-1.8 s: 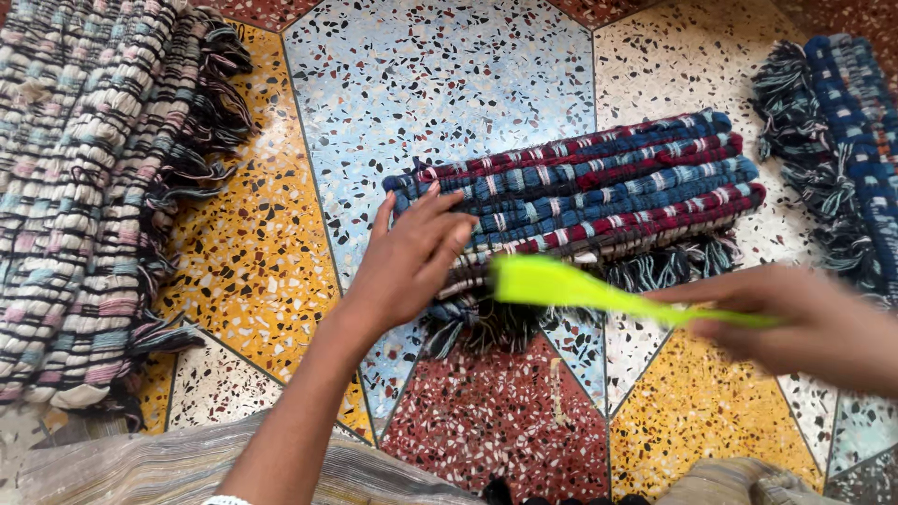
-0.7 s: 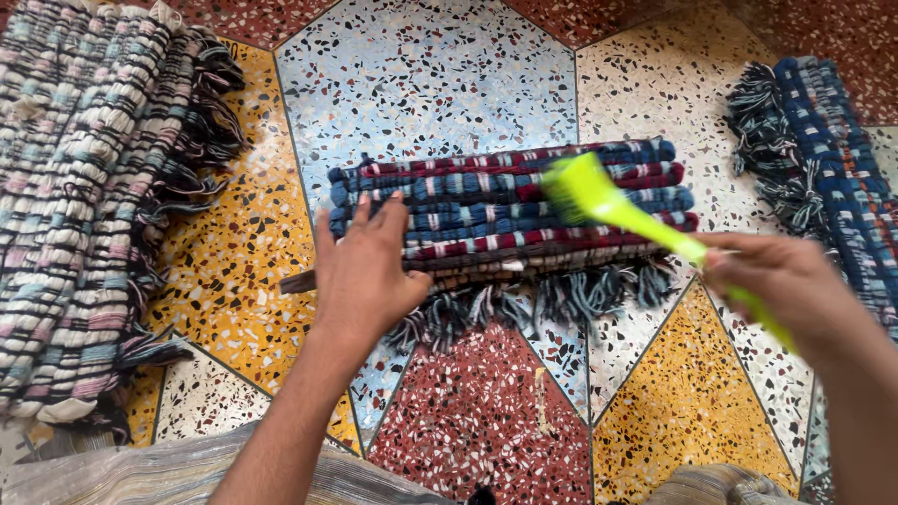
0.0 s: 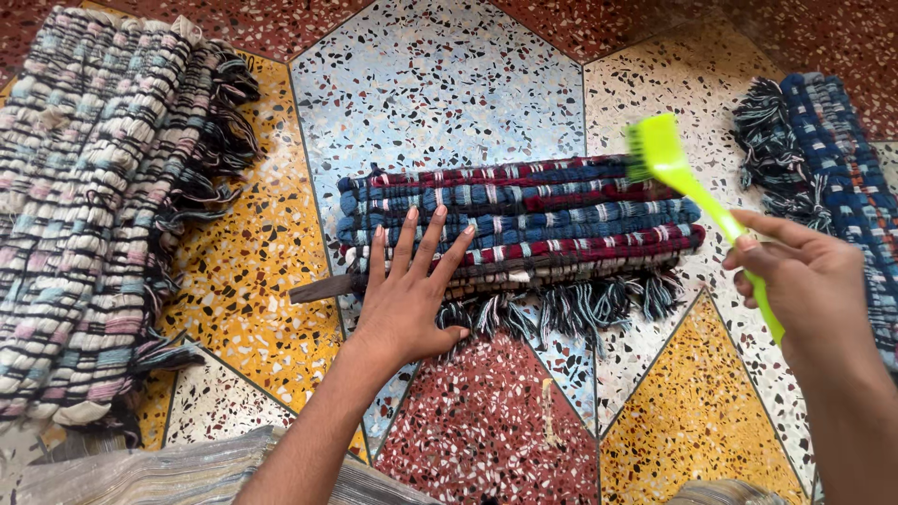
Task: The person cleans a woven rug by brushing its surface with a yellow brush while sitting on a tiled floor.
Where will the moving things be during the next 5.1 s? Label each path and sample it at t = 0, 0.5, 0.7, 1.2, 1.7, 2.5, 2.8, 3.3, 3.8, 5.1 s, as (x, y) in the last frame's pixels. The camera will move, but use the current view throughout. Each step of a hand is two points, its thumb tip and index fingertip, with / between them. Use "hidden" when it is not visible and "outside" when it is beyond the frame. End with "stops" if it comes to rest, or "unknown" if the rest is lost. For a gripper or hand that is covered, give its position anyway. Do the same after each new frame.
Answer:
yellow-green brush: (704, 203) (751, 202) (696, 219) (688, 259) (716, 244) (758, 205) (655, 219) (621, 220) (630, 209) (738, 212)
blue and maroon woven rug with a brown tab: (519, 236) (520, 235) (521, 236) (518, 231) (515, 232) (529, 237) (531, 241) (531, 244) (522, 268) (522, 185)
left hand: (463, 338)/(470, 228) (462, 337)/(469, 229) (461, 338)/(471, 229) (459, 335)/(469, 227) (460, 336)/(470, 227) (475, 357)/(485, 240) (487, 346)/(488, 245) (491, 335)/(478, 276) (453, 256)/(432, 220) (413, 232)/(424, 197)
right hand: (729, 240)/(723, 213) (767, 236)/(763, 210) (750, 267)/(734, 238) (770, 307)/(742, 279) (786, 288)/(766, 257) (784, 248)/(780, 218) (704, 271)/(694, 244) (662, 269)/(654, 241) (658, 266)/(650, 238) (689, 278)/(696, 273)

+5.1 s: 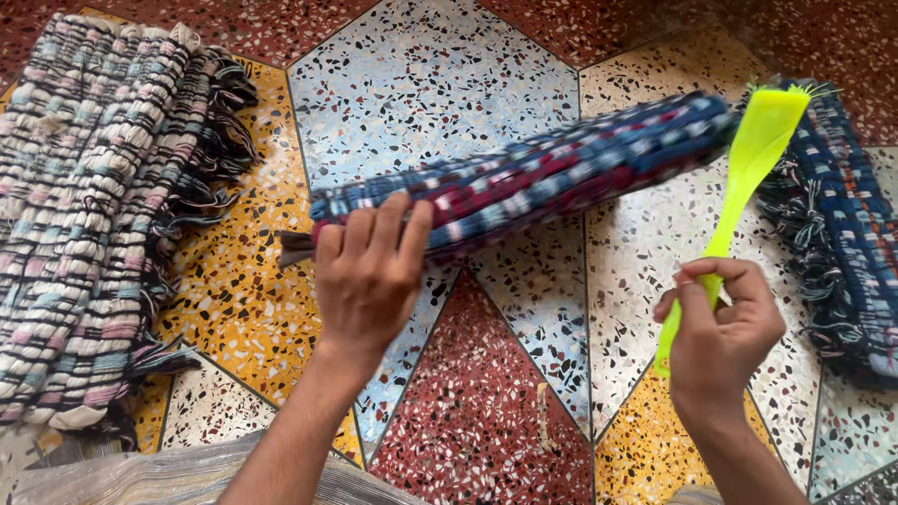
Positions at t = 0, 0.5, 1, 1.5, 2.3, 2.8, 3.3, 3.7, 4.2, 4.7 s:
yellow-green brush: (732, 210) (620, 242) (626, 227) (641, 229) (617, 244) (705, 234) (644, 239) (701, 214) (699, 208) (747, 216)
blue and maroon woven rug with a brown tab: (516, 185) (499, 213) (495, 216) (502, 213) (494, 221) (498, 222) (498, 224) (503, 225) (507, 232) (539, 242)
left hand: (409, 232)/(420, 198) (460, 288)/(417, 213) (450, 311)/(425, 248) (462, 293)/(432, 228) (452, 267)/(420, 226) (458, 265)/(431, 202) (462, 270)/(436, 207) (464, 271)/(438, 210) (485, 292)/(450, 223) (469, 352)/(490, 245)
right hand: (685, 276)/(692, 271) (624, 281)/(634, 255) (630, 278)/(637, 254) (641, 309)/(662, 286) (623, 286)/(617, 260) (741, 279)/(728, 254) (675, 278)/(671, 257) (716, 247)/(715, 224) (696, 235)/(701, 207) (736, 249)/(744, 215)

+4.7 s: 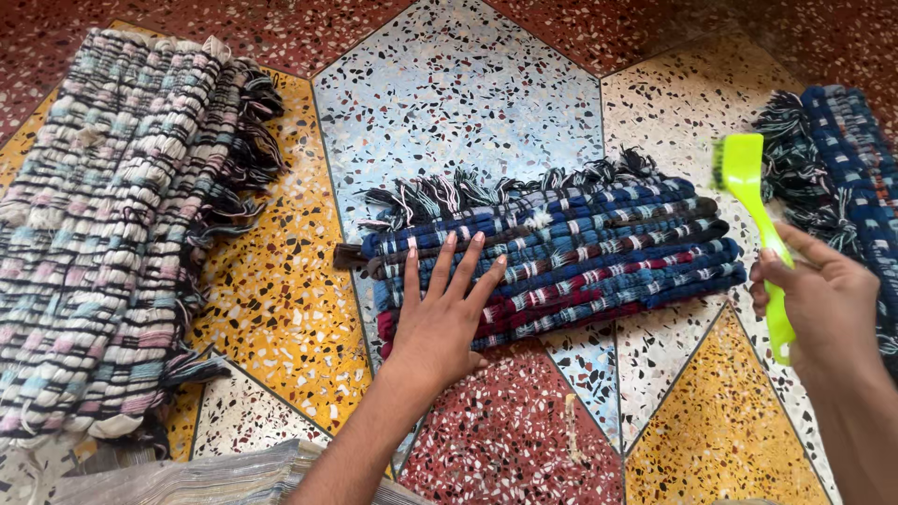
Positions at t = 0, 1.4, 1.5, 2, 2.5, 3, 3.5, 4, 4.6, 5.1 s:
yellow-green brush: (762, 227) (669, 248) (756, 246) (731, 254) (688, 257) (597, 270) (581, 273) (553, 280) (587, 234) (543, 259)
blue and maroon woven rug with a brown tab: (550, 255) (526, 244) (524, 238) (506, 223) (496, 222) (501, 227) (522, 227) (563, 226) (597, 227) (597, 227)
left hand: (481, 367)/(501, 259) (458, 327)/(479, 243) (452, 318)/(470, 233) (470, 279)/(458, 223) (427, 248)/(407, 205) (375, 219)/(366, 200) (373, 214)/(378, 189) (366, 200)/(345, 169) (383, 217)/(399, 197) (374, 216)/(397, 198)
right hand: (751, 262)/(758, 226) (706, 293)/(692, 250) (749, 269)/(743, 238) (726, 283)/(721, 252) (700, 295)/(695, 262) (624, 323)/(614, 289) (607, 324)/(596, 291) (586, 336)/(581, 303) (594, 281)/(594, 240) (563, 312)/(556, 270)

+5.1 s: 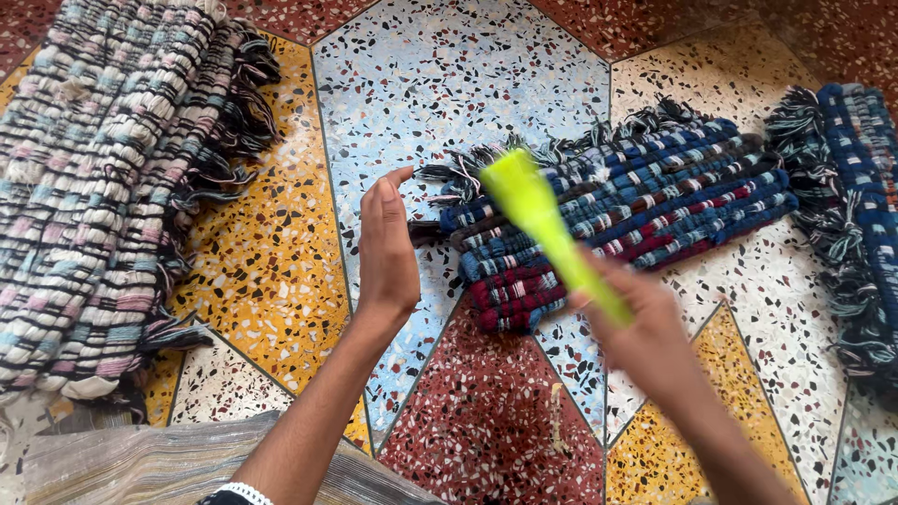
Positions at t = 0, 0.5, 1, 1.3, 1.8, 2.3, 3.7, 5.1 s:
yellow-green brush: (556, 244) (504, 275) (519, 312) (662, 227) (572, 273) (691, 291) (685, 288) (666, 265)
blue and maroon woven rug with a brown tab: (613, 213) (613, 213) (620, 200) (621, 204) (604, 193) (598, 195) (521, 184) (518, 189)
left hand: (382, 188)/(407, 172) (374, 187)/(408, 177) (424, 192)/(457, 182) (505, 274)/(492, 210) (444, 234)/(457, 197) (471, 256)/(452, 194) (457, 251)/(445, 188) (452, 275)/(460, 202)
right hand: (573, 299)/(568, 257) (549, 337)/(540, 282) (589, 375)/(574, 332) (675, 284)/(679, 238) (597, 341)/(598, 300) (736, 346)/(712, 312) (726, 344)/(703, 314) (715, 313)/(701, 288)

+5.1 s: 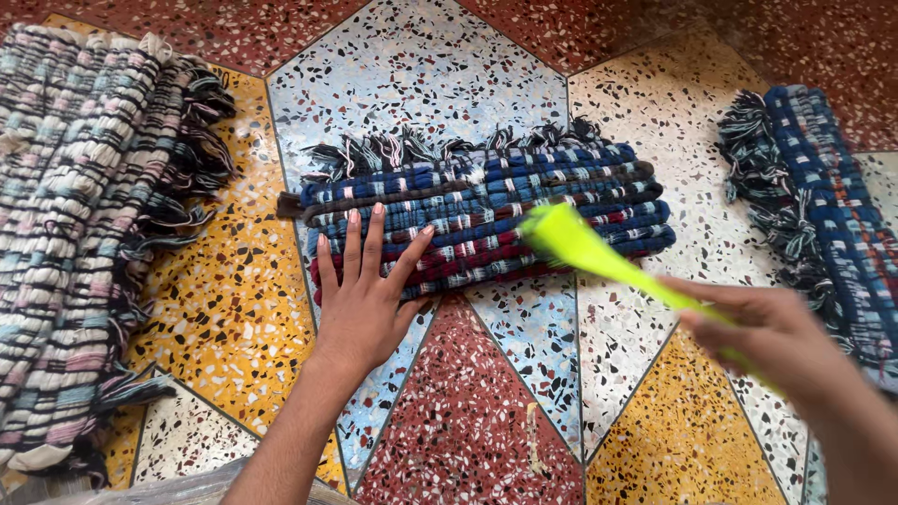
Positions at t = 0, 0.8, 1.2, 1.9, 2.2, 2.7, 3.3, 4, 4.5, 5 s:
yellow-green brush: (634, 278) (686, 235) (720, 230) (619, 232) (631, 219) (643, 219) (731, 224) (622, 261) (676, 247) (703, 263)
blue and maroon woven rug with a brown tab: (483, 213) (483, 216) (482, 218) (497, 252) (498, 252) (495, 251) (494, 247) (489, 248) (483, 250) (448, 270)
left hand: (424, 302)/(426, 230) (409, 302)/(428, 231) (406, 289)/(432, 241) (434, 343)/(468, 290) (443, 348)/(468, 287) (466, 346)/(463, 280) (482, 332)/(477, 253) (477, 326)/(473, 249) (465, 286)/(437, 225) (388, 300)/(379, 250)
right hand: (685, 323)/(670, 298) (703, 283)/(698, 252) (721, 269)/(728, 234) (640, 294)/(641, 246) (648, 274)/(650, 235) (659, 272)/(661, 232) (740, 262)/(743, 221) (682, 312)/(664, 289) (727, 300)/(710, 269) (748, 312)/(735, 287)

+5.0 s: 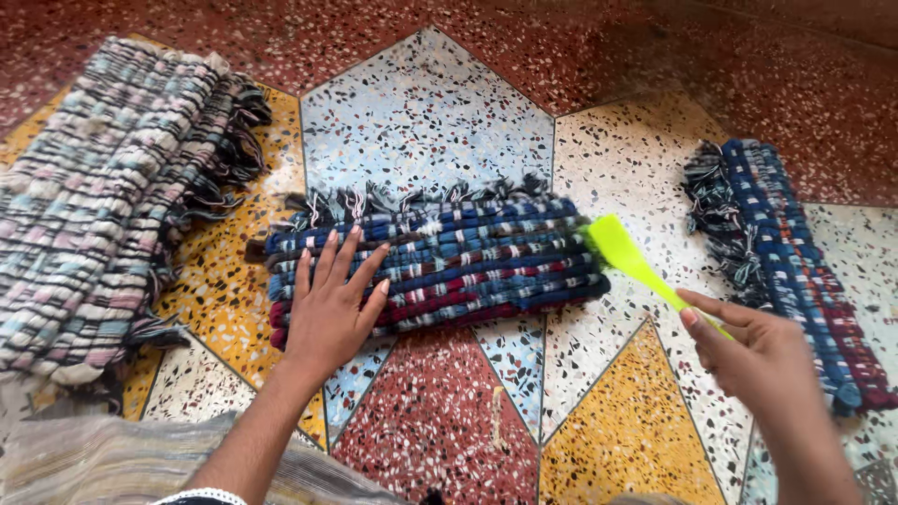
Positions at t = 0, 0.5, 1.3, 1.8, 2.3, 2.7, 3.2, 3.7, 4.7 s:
yellow-green brush: (651, 278) (490, 340) (558, 292) (467, 313) (482, 304) (467, 326) (495, 321) (504, 299) (568, 312)
blue and maroon woven rug with a brown tab: (435, 261) (394, 310) (375, 304) (389, 304) (389, 304) (389, 304) (380, 304) (382, 302) (386, 310)
left hand: (385, 288)/(381, 245) (355, 288)/(324, 281) (339, 287)/(331, 251) (271, 240)/(271, 234) (259, 240)/(267, 240) (248, 232)/(264, 233) (328, 290)/(325, 262) (335, 310)/(336, 270) (340, 315)/(339, 273)
right hand: (682, 320)/(677, 301) (536, 381)/(526, 357) (576, 330)/(577, 306) (491, 368)/(492, 329) (508, 358)/(505, 320) (502, 381)/(495, 346) (534, 369)/(530, 340) (527, 338)/(533, 310) (589, 346)/(598, 318)

